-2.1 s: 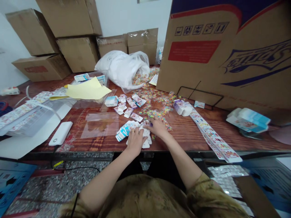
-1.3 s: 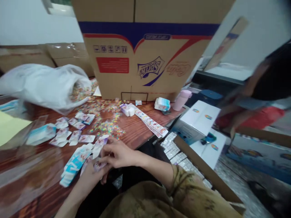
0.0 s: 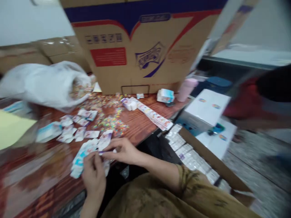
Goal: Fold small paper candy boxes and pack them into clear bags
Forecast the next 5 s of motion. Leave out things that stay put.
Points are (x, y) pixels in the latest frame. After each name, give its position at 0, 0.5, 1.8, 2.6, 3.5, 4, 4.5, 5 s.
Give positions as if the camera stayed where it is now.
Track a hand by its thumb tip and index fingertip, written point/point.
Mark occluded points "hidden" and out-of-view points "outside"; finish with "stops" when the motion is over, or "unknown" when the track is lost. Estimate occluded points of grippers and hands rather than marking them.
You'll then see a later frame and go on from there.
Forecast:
small purple paper candy box: (105, 139) (105, 139) (96, 152) (99, 151) (97, 155) (98, 156) (57, 143) hidden
small purple paper candy box: hidden hidden hidden hidden (94, 148) (94, 148) (100, 145) (103, 144)
left hand: (98, 154)/(96, 153) (98, 159)/(101, 158) (107, 148)/(110, 155) (100, 152)/(102, 149) (98, 157)/(99, 154) (99, 157)/(102, 156) (66, 141)/(68, 140) (115, 156)/(109, 154)
right hand: (103, 157)/(102, 154) (104, 159)/(100, 159) (100, 145)/(102, 149) (102, 150)/(103, 149) (102, 157)/(99, 153) (103, 156)/(99, 154) (102, 145)/(101, 139) (101, 148)/(103, 142)

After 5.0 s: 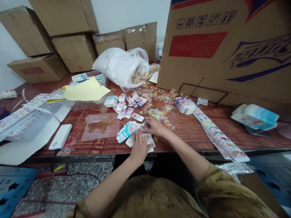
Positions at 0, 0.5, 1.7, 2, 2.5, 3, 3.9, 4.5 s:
small purple paper candy box: (146, 128) (146, 125) (150, 134) (147, 135) (148, 135) (137, 128) hidden hidden
small purple paper candy box: hidden hidden hidden (146, 129) (146, 129) (146, 129) (144, 130) (146, 139)
left hand: (152, 144)/(148, 139) (149, 144)/(147, 139) (152, 136)/(151, 135) (145, 134)/(145, 132) (148, 136)/(146, 133) (140, 126)/(140, 125) (149, 135)/(146, 127) (159, 150)/(153, 143)
right hand: (143, 130)/(145, 126) (146, 124)/(148, 125) (152, 134)/(151, 133) (153, 137)/(150, 137) (151, 137)/(151, 134) (151, 136)/(145, 129) (147, 125)/(148, 128) (150, 138)/(150, 132)

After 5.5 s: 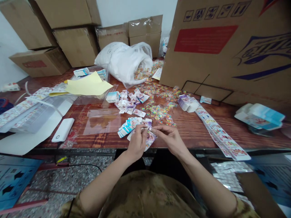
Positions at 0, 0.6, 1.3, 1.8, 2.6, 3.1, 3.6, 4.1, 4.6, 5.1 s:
small purple paper candy box: (147, 130) (123, 104) hidden hidden hidden hidden hidden hidden hidden hidden
small purple paper candy box: (147, 122) (147, 122) (145, 123) (148, 132) (153, 137) (153, 133) (149, 130) (149, 130) (146, 129) (127, 109)
left hand: (146, 130)/(146, 128) (129, 105)/(128, 105) (150, 137)/(148, 133) (158, 136)/(155, 140) (165, 146)/(157, 141) (163, 141)/(151, 131) (150, 130)/(148, 127) (152, 132)/(149, 130) (150, 130)/(149, 128) (133, 107)/(132, 108)
right hand: (152, 131)/(151, 130) (149, 124)/(146, 117) (143, 123)/(144, 122) (152, 128)/(153, 132) (157, 133)/(157, 130) (155, 131)/(153, 130) (156, 134)/(152, 132) (155, 132)/(154, 131) (154, 136)/(150, 134) (153, 126)/(149, 122)

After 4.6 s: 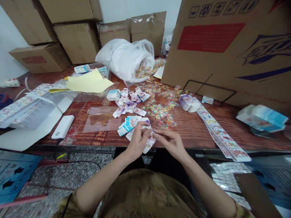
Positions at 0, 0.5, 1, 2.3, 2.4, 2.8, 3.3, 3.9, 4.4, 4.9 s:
small purple paper candy box: (147, 128) (128, 107) hidden hidden hidden hidden hidden hidden hidden hidden
small purple paper candy box: (145, 124) (145, 124) (145, 124) (153, 134) (152, 136) (153, 134) (152, 129) (149, 128) (148, 129) (137, 124)
left hand: (151, 129)/(149, 126) (133, 105)/(132, 106) (149, 137)/(147, 134) (164, 145)/(158, 142) (164, 147)/(158, 141) (162, 139)/(153, 134) (148, 128)/(151, 129) (148, 126)/(147, 126) (149, 128)/(147, 128) (141, 121)/(140, 122)
right hand: (154, 135)/(151, 132) (153, 125)/(150, 121) (142, 125)/(142, 121) (159, 132)/(159, 125) (156, 133)/(155, 125) (156, 134)/(155, 127) (156, 129)/(154, 127) (155, 133)/(151, 129) (155, 131)/(152, 130) (150, 135)/(146, 125)

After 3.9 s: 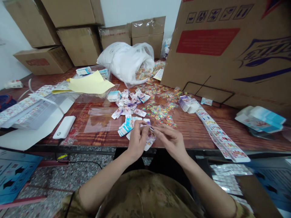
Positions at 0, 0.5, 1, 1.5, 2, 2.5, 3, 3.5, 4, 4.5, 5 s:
small purple paper candy box: (148, 127) (147, 128) (137, 124) (133, 110) stops
small purple paper candy box: hidden hidden (146, 126) (146, 124) (146, 125) (149, 130) (149, 136) stops
left hand: (148, 126)/(146, 126) (148, 128)/(147, 128) (141, 121)/(140, 123) (146, 130)/(144, 127) (148, 131)/(144, 122) (157, 135)/(153, 135) (155, 143)/(154, 145) (155, 143)/(154, 143) (156, 143)/(153, 143) (153, 142)/(151, 142) (151, 141)/(150, 142)
right hand: (154, 132)/(150, 129) (154, 131)/(152, 130) (150, 135)/(146, 125) (145, 126)/(144, 123) (147, 122)/(148, 124) (153, 129)/(154, 132) (152, 136)/(155, 139) (152, 137)/(154, 141) (152, 137)/(153, 141) (150, 137)/(151, 140) (153, 139)/(155, 143)

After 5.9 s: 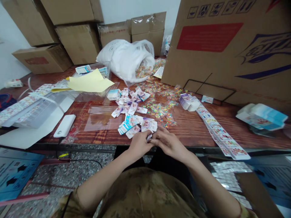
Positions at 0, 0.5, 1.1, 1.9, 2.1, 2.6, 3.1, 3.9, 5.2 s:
small purple paper candy box: (149, 137) (148, 134) (147, 133) (149, 130) (147, 131) (151, 129) (149, 130) (149, 131) (142, 117)
left hand: (154, 142)/(151, 142) (162, 141)/(157, 137) (160, 141)/(155, 136) (152, 132)/(148, 127) (149, 131)/(149, 130) (148, 129)/(150, 129) (145, 127)/(146, 127) (144, 128)/(145, 129) (135, 117)/(137, 114)
right hand: (152, 141)/(153, 144) (156, 136)/(156, 131) (155, 133)/(155, 128) (153, 134)/(153, 129) (152, 133)/(152, 128) (153, 130)/(152, 129) (152, 132)/(152, 131) (152, 133)/(150, 134) (151, 124)/(149, 119)

